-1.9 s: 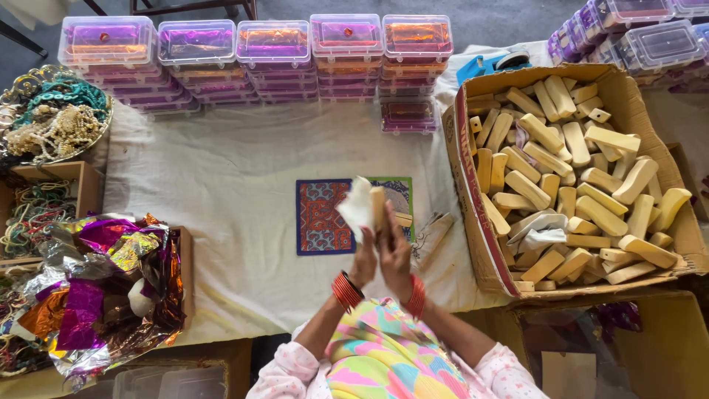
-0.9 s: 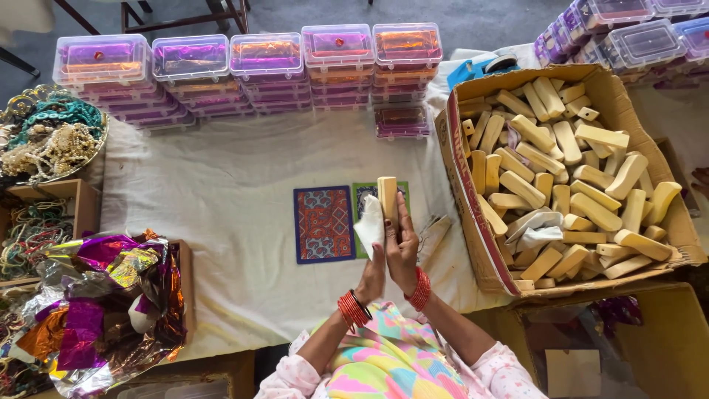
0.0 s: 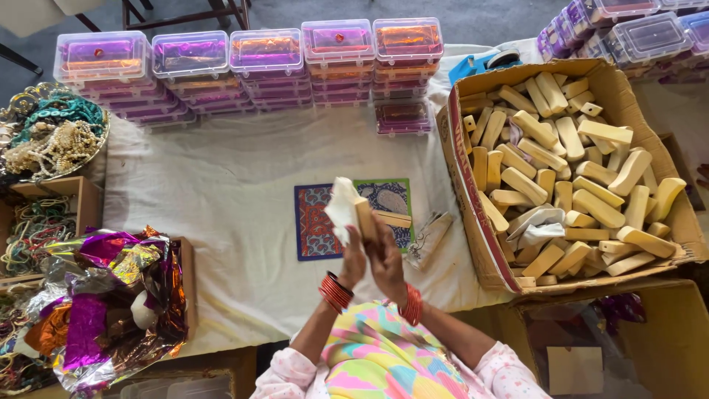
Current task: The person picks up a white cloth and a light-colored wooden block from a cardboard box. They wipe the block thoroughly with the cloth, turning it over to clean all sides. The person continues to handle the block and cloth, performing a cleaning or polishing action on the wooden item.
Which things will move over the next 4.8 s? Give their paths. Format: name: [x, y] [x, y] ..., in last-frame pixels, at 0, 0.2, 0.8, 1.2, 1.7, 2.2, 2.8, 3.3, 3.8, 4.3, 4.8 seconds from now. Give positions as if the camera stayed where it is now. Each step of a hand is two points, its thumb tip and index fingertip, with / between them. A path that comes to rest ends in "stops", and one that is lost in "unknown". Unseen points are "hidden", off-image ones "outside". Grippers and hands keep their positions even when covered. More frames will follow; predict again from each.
white cloth: [341, 206] [369, 227] [369, 218] [371, 221] [350, 214] [330, 184] [340, 177] [339, 168] [337, 150] [333, 138] [316, 140]
light wooden block: [366, 221] [383, 201] [382, 193] [390, 192] [371, 200] [347, 187] [362, 166] [356, 182] [355, 177] [342, 167] [323, 177]
left hand: [345, 228]/[366, 218] [371, 243]/[378, 222] [373, 237]/[382, 213] [372, 244]/[380, 222] [352, 234]/[369, 218] [327, 202]/[348, 185] [341, 189]/[354, 178] [333, 186]/[357, 175] [325, 168]/[357, 161] [318, 151]/[349, 152] [294, 145]/[328, 145]
right hand: [369, 246]/[376, 215] [382, 230]/[391, 194] [390, 221]/[390, 193] [392, 217]/[398, 186] [374, 229]/[384, 193] [355, 208]/[361, 177] [366, 185]/[373, 154] [361, 200]/[364, 173] [360, 196]/[371, 166] [347, 185]/[358, 154] [326, 195]/[335, 166]

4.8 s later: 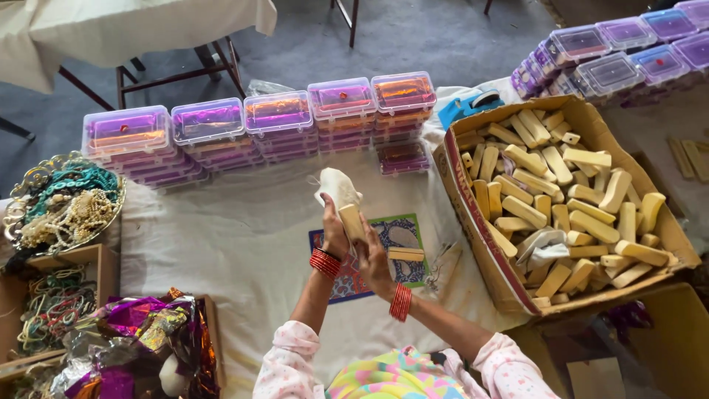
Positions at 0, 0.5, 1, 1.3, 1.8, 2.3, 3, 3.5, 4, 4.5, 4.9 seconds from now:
white cloth: [338, 188] [344, 185] [355, 201] [353, 196] [349, 192] [347, 193] [357, 190] [358, 189] [354, 190] [346, 191] [370, 203]
light wooden block: [353, 225] [357, 222] [372, 193] [373, 200] [366, 209] [357, 223] [368, 198] [363, 210] [365, 220] [368, 224] [390, 186]
left hand: [319, 195]/[349, 191] [331, 190]/[361, 191] [346, 204]/[369, 200] [353, 208]/[373, 203] [341, 203]/[369, 203] [329, 202]/[358, 196] [347, 202]/[370, 195] [339, 201]/[365, 196] [336, 201]/[365, 201] [336, 199]/[364, 197] [358, 206]/[379, 200]
right hand: [357, 242]/[364, 213] [361, 237]/[371, 210] [377, 207]/[384, 182] [375, 214]/[381, 192] [371, 227]/[376, 200] [365, 237]/[368, 210] [375, 215]/[381, 188] [371, 229]/[374, 203] [373, 241]/[376, 214] [371, 242]/[376, 219] [390, 192]/[402, 169]

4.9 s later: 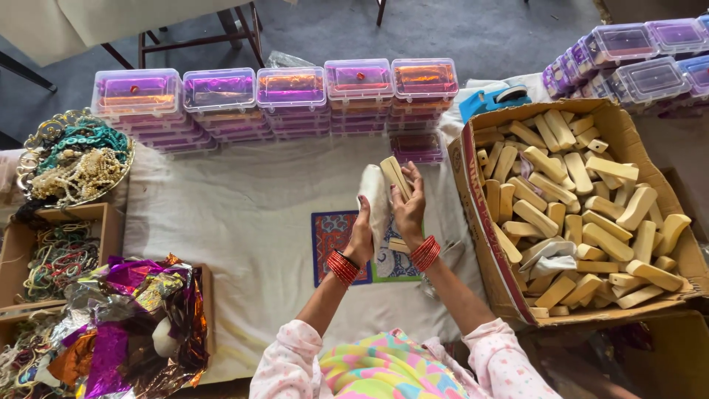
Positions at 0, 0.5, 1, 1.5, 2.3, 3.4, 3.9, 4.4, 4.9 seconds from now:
white cloth: [373, 194] [360, 185] [346, 181] [345, 179] [364, 191] [358, 186] [353, 185] [345, 180] [365, 181]
light wooden block: [395, 178] [380, 195] [368, 217] [368, 220] [386, 178] [379, 197] [373, 210] [372, 217] [388, 204]
left hand: [360, 196]/[383, 191] [359, 202]/[378, 192] [336, 190]/[365, 187] [335, 189]/[367, 190] [364, 205]/[382, 194] [354, 199]/[379, 192] [345, 195]/[373, 194] [341, 192]/[370, 192] [363, 195]/[380, 190]
right hand: [394, 185]/[410, 161] [382, 216]/[389, 193] [371, 239]/[380, 208] [370, 241]/[379, 214] [387, 202]/[399, 173] [381, 221]/[391, 193] [376, 233]/[378, 211] [375, 241]/[375, 225] [389, 228]/[395, 203]

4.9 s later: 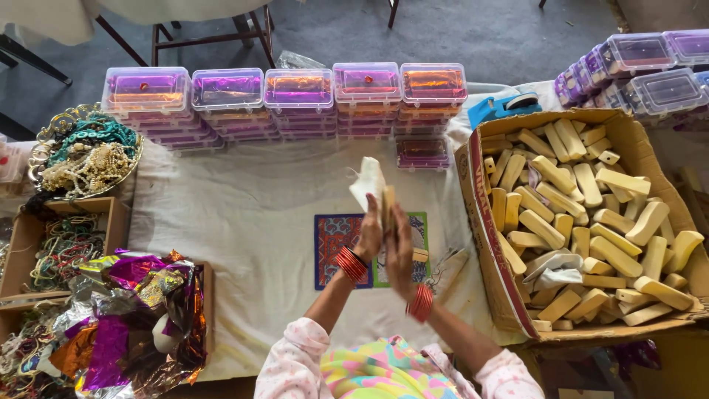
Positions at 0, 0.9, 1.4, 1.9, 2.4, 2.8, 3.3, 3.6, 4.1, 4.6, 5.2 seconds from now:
white cloth: [368, 184] [378, 193] [368, 179] [359, 183] [364, 184] [387, 209] [374, 202] [358, 192] [372, 199] [383, 205] [390, 208]
light wooden block: [389, 207] [400, 193] [385, 208] [375, 223] [383, 205] [403, 180] [392, 186] [378, 219] [392, 197] [399, 193] [405, 182]
left hand: [365, 198]/[383, 193] [378, 207]/[400, 195] [358, 193]/[387, 197] [345, 189]/[368, 185] [354, 195]/[381, 198] [377, 213]/[395, 206] [367, 210]/[388, 205] [348, 201]/[376, 205] [368, 208]/[386, 205] [378, 213]/[393, 205] [388, 218]/[400, 209]
right hand: [390, 231]/[396, 206] [398, 215]/[404, 191] [383, 233]/[389, 210] [377, 243]/[386, 217] [384, 228]/[397, 201] [399, 200]/[415, 174] [389, 210]/[400, 184] [379, 242]/[392, 215] [392, 216]/[407, 193] [398, 209]/[411, 184] [405, 200]/[417, 176]

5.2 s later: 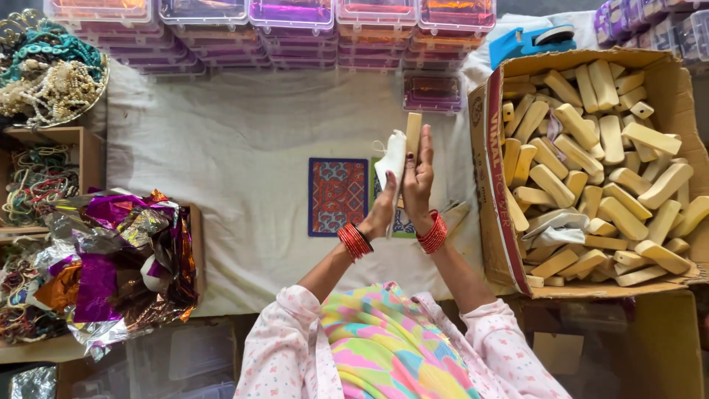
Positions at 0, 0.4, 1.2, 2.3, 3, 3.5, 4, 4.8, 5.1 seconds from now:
white cloth: [391, 161] [366, 150] [380, 157] [362, 174] [358, 175] [376, 169] [374, 168] [364, 155] [366, 162]
light wooden block: [413, 135] [388, 156] [396, 144] [421, 159] [420, 167] stops
light wooden block: [417, 208] [417, 208] [417, 208] [417, 208] [387, 168] [393, 151] [391, 149] [382, 169] [381, 160]
left hand: [389, 173]/[403, 162] [364, 163]/[385, 156] [376, 168]/[397, 162] [344, 167]/[369, 163] [367, 183]/[368, 180] [379, 179]/[390, 166] [373, 180]/[389, 169] [356, 166]/[380, 156] [360, 170]/[381, 160]
right hand: [410, 155]/[427, 127] [388, 178]/[400, 147] [396, 166]/[408, 137] [426, 171]/[429, 159] [388, 171]/[392, 153] [394, 160]/[403, 133] [391, 162]/[402, 131] [382, 181]/[394, 153] [379, 173]/[388, 144]

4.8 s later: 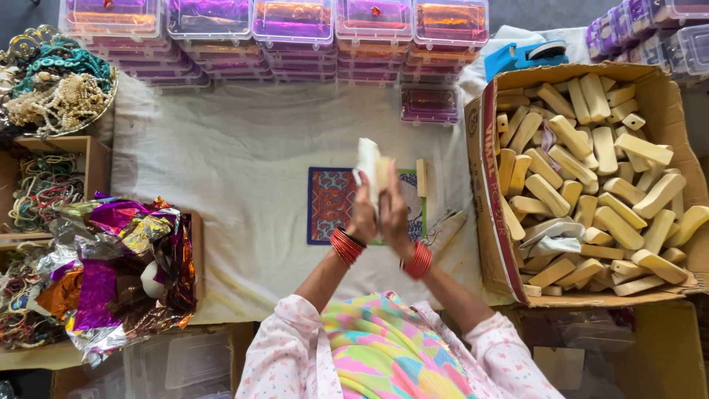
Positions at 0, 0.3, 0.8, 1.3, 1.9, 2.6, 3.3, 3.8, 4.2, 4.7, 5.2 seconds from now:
white cloth: [367, 164] [369, 171] [363, 159] [362, 161] [363, 166] [355, 155] [363, 160] [363, 160] [375, 168] [387, 181] [386, 183]
light wooden block: [383, 176] [382, 167] [373, 189] [366, 200] [381, 178] [376, 199] [384, 187] [379, 200] [393, 172] [405, 157] [407, 164]
left hand: [358, 175]/[383, 166] [362, 178]/[384, 169] [346, 167]/[376, 163] [340, 163]/[372, 158] [358, 175]/[386, 172] [343, 164]/[374, 161] [358, 175]/[389, 169] [355, 174]/[381, 170] [375, 184]/[392, 172] [385, 196]/[399, 183] [383, 198]/[400, 185]
right hand: [384, 189]/[396, 162] [381, 182]/[390, 153] [377, 206]/[381, 176] [370, 215]/[372, 188] [384, 195]/[391, 169] [373, 215]/[383, 188] [385, 207]/[392, 178] [380, 219]/[384, 191] [396, 192]/[406, 163] [404, 179]/[412, 150] [403, 189]/[416, 161]

